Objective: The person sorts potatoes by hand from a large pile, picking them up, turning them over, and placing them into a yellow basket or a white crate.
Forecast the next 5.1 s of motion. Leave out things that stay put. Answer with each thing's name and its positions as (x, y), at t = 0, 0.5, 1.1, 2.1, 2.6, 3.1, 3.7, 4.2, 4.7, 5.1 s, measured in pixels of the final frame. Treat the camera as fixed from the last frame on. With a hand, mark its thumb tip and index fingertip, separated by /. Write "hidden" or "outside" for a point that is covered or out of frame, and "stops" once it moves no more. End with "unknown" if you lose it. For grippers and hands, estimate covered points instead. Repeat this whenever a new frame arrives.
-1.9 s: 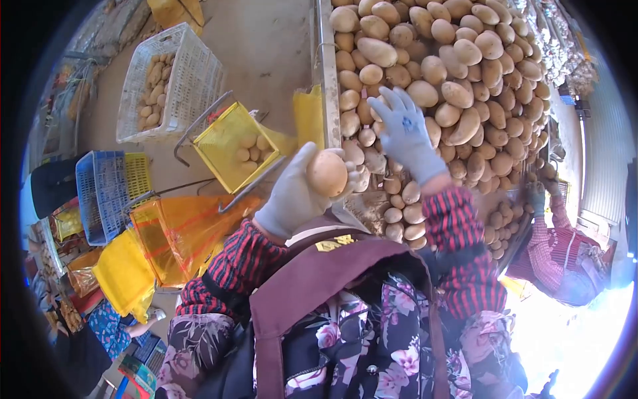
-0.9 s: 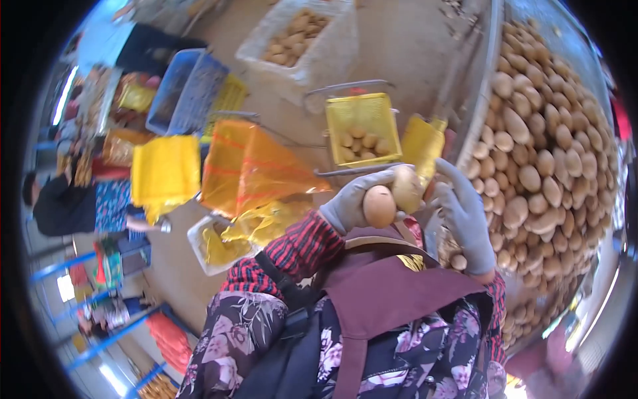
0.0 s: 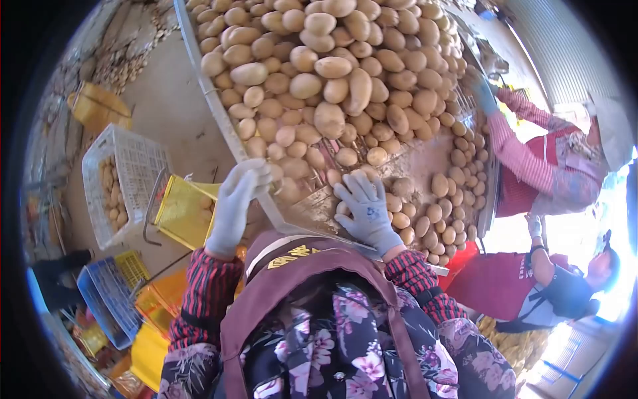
plump tan potato: (329, 120) (337, 125) (289, 174) hidden hidden hidden hidden hidden hidden hidden
yellowish oval potato: hidden hidden hidden (309, 82) (312, 109) (355, 121) (363, 159) (378, 155) hidden hidden
large oblong potato: hidden hidden hidden (427, 102) (427, 102) (429, 104) (416, 180) (355, 168) (355, 163) (359, 151)
smooth oval potato: hidden hidden hidden hidden hidden hidden hidden (423, 118) (427, 151) (417, 150)
left hand: (252, 175)/(258, 162) (340, 138)/(328, 112) (270, 152)/(306, 148) (319, 97)/(310, 64) (302, 102)/(312, 93) (346, 99)/(365, 107) (361, 139)/(369, 132) (374, 168)/(373, 152) (354, 133)/(373, 139) (352, 108)/(379, 126)
right hand: (341, 213)/(339, 189) (392, 126)/(404, 112) (306, 167)/(296, 148) (372, 150)/(378, 133) (352, 145)/(354, 117) (433, 101)/(432, 96) (435, 166)/(415, 155) (414, 132)/(427, 112) (448, 144)/(427, 136) (407, 144)/(407, 134)

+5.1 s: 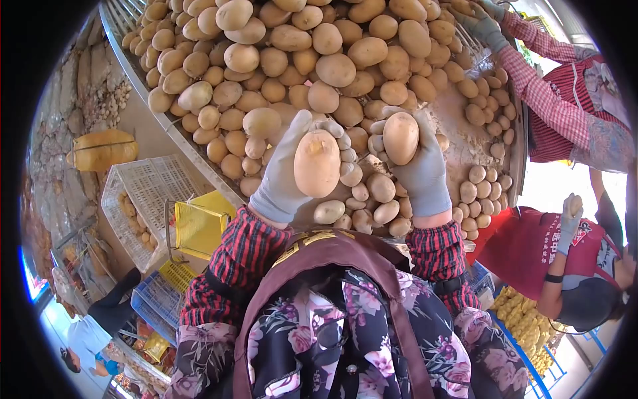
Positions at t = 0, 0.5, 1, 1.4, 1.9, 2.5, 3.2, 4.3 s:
large oblong potato: (317, 163) (317, 160) (320, 181) (306, 166) (295, 185) (205, 272) hidden hidden
smooth oval potato: (401, 138) (381, 135) (348, 154) (329, 136) (317, 149) (188, 258) hidden hidden
oval tan potato: (415, 38) (415, 38) (415, 38) (432, 64) (409, 144) (209, 242) hidden hidden
oblong tan potato: hidden hidden hidden hidden hidden hidden (229, 17) (311, 170)
left hand: (294, 111)/(335, 125) (328, 135)/(344, 113) (318, 131)/(356, 138) (293, 115)/(336, 119) (275, 134)/(327, 132) (200, 252)/(204, 234) (255, 33)/(224, 16) (328, 185)/(322, 141)
right hand: (383, 133)/(386, 115) (413, 114)/(379, 109) (394, 69)/(412, 46) (446, 64)/(433, 50) (419, 120)/(404, 107) (266, 222)/(255, 199) (335, 120)/(334, 105) (378, 138)/(386, 87)

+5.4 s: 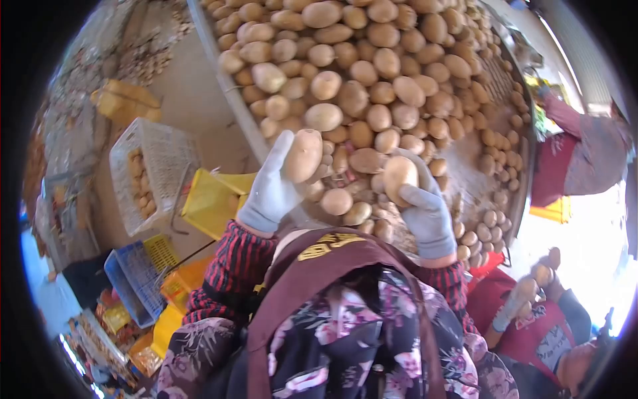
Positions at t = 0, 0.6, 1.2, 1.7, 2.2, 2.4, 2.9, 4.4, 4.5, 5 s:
pale scarred potato: (400, 180) (343, 186) (364, 191) (362, 208) (331, 225) (304, 219) (292, 206) hidden hidden hidden
large scuffed potato: hidden hidden hidden hidden hidden hidden hidden (390, 174) (396, 181) (451, 186)
slender tan potato: hidden hidden hidden hidden hidden hidden hidden (405, 181) (408, 182) (443, 204)
left hand: (286, 132)/(316, 130) (267, 197)/(266, 174) (364, 198)/(378, 162) (371, 202)/(384, 187) (308, 186)/(357, 212) (320, 233)/(317, 194) (294, 212)/(290, 192) (395, 187)/(394, 162) (404, 175)/(399, 164) (455, 185)/(456, 172)
right hand: (409, 191)/(398, 153) (341, 209)/(345, 155) (361, 216)/(372, 154) (384, 156)/(366, 159) (367, 174)/(358, 161) (357, 188)/(347, 179) (326, 196)/(317, 189) (416, 198)/(432, 172) (421, 199)/(434, 173) (480, 195)/(463, 184)

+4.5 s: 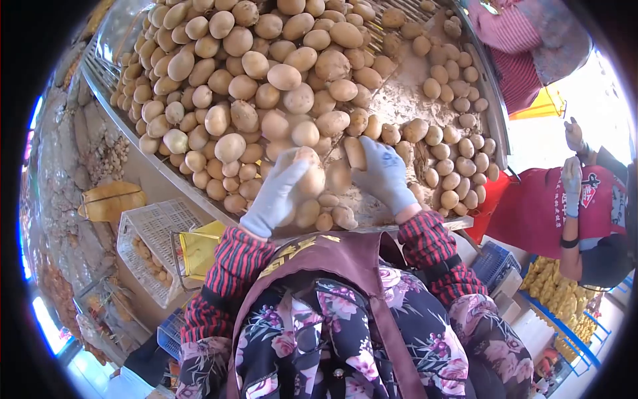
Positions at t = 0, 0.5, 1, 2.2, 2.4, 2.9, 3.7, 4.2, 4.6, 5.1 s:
large scuffed potato: (307, 172) (352, 150) (370, 149) (357, 150) (357, 148) (332, 190) (280, 164) (302, 180) (279, 156) (271, 164)
slender tan potato: (355, 153) (398, 158) (403, 162) (422, 175) (425, 177) (425, 177) (425, 177) hidden hidden hidden
rough lumpy potato: (332, 66) (332, 66) (332, 66) (332, 66) (332, 66) (332, 66) (355, 121) (348, 141) stops
plump oval potato: hidden hidden hidden hidden hidden hidden (347, 45) (347, 45) (338, 51) (318, 99)
left hand: (307, 163)/(307, 151) (346, 149)/(360, 129) (379, 164)/(375, 130) (349, 156)/(362, 124) (332, 139)/(357, 135) (323, 169)/(347, 169) (265, 129)/(293, 137) (299, 147)/(324, 149) (268, 125)/(288, 133) (251, 125)/(292, 126)
right hand: (359, 169)/(362, 136) (416, 134)/(392, 132) (393, 155)/(407, 111) (377, 126)/(369, 113) (344, 178)/(361, 114) (334, 156)/(328, 154) (378, 98)/(335, 95) (347, 69)/(354, 56) (349, 53)/(338, 31) (335, 95)/(317, 67)

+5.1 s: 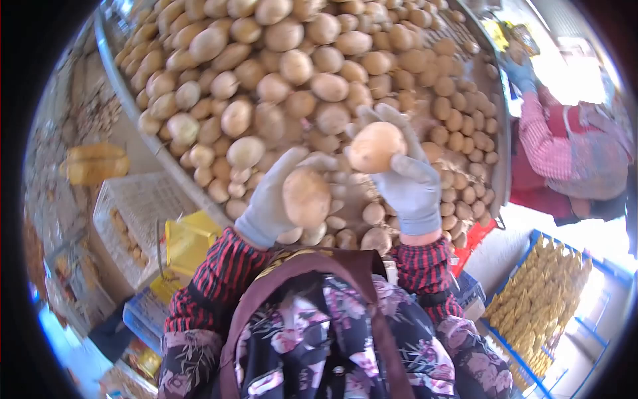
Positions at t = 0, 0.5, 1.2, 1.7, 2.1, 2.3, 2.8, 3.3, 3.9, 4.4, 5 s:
large scuffed potato: (306, 197) (220, 258) hidden hidden hidden hidden hidden hidden hidden hidden hidden
plump oval potato: (377, 147) (319, 230) (238, 271) (240, 265) hidden hidden hidden hidden hidden hidden hidden
pale rounded potato: (245, 153) (245, 153) (245, 153) (245, 153) (245, 153) (245, 153) (245, 152) (232, 216) (193, 292) hidden hidden
oval brown potato: hidden hidden hidden hidden hidden (331, 116) (331, 116) (287, 150) (199, 250) hidden hidden
left hand: (290, 146)/(337, 161) (183, 236)/(210, 225) (213, 269)/(241, 257) (217, 266)/(234, 249) (191, 326)/(194, 313) (176, 277)/(174, 263) (234, 148)/(247, 137) (208, 193)/(227, 193) (183, 284)/(185, 269) (183, 219)/(195, 200) (312, 198)/(313, 184)
right hand: (403, 157)/(382, 108) (320, 200)/(302, 204) (244, 273)/(225, 247) (276, 218)/(270, 208) (288, 229)/(281, 212) (292, 242)/(280, 220) (329, 160)/(327, 138) (282, 168)/(271, 124) (225, 247)/(210, 228) (312, 254)/(309, 243) (379, 224)/(397, 201)

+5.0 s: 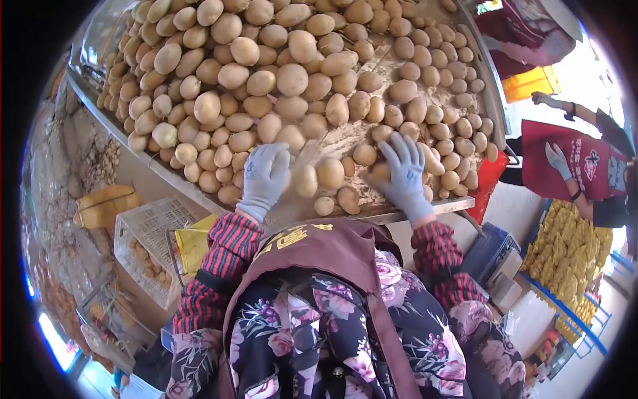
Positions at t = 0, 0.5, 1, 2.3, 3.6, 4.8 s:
smooth egg-shaped potato: (330, 174) (322, 159) (239, 207) (219, 324) hidden hidden
blemished tan potato: hidden hidden (320, 175) (208, 307) (207, 318) (151, 262)
left hand: (290, 162)/(288, 148) (325, 167)/(322, 146) (208, 207)/(235, 179) (206, 320)/(200, 300) (202, 326)/(203, 315) (155, 261)/(151, 263)
right hand: (372, 175)/(382, 145) (369, 150)/(366, 133) (314, 178)/(307, 171) (191, 288)/(190, 287) (205, 237)/(201, 226) (167, 206)/(146, 197)

